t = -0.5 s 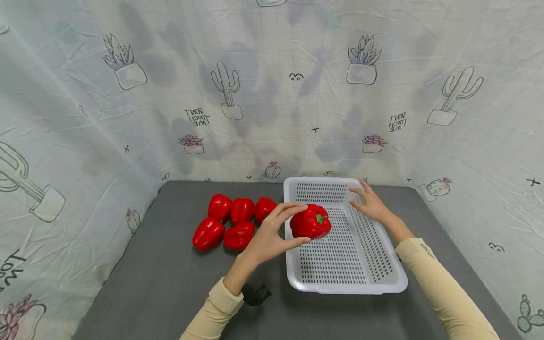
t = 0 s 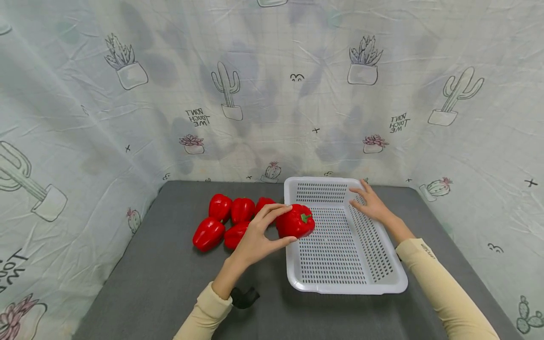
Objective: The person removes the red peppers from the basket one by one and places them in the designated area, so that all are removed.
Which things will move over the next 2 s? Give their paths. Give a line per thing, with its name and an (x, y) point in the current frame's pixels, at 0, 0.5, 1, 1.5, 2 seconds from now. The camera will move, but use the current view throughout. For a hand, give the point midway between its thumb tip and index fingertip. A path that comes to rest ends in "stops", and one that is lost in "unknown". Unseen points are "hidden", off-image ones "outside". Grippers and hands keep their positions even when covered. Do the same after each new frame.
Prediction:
red bell pepper: (295, 221) (279, 225) (268, 229) (267, 233) (268, 239)
left hand: (290, 225) (275, 229) (267, 230) (267, 234) (266, 239)

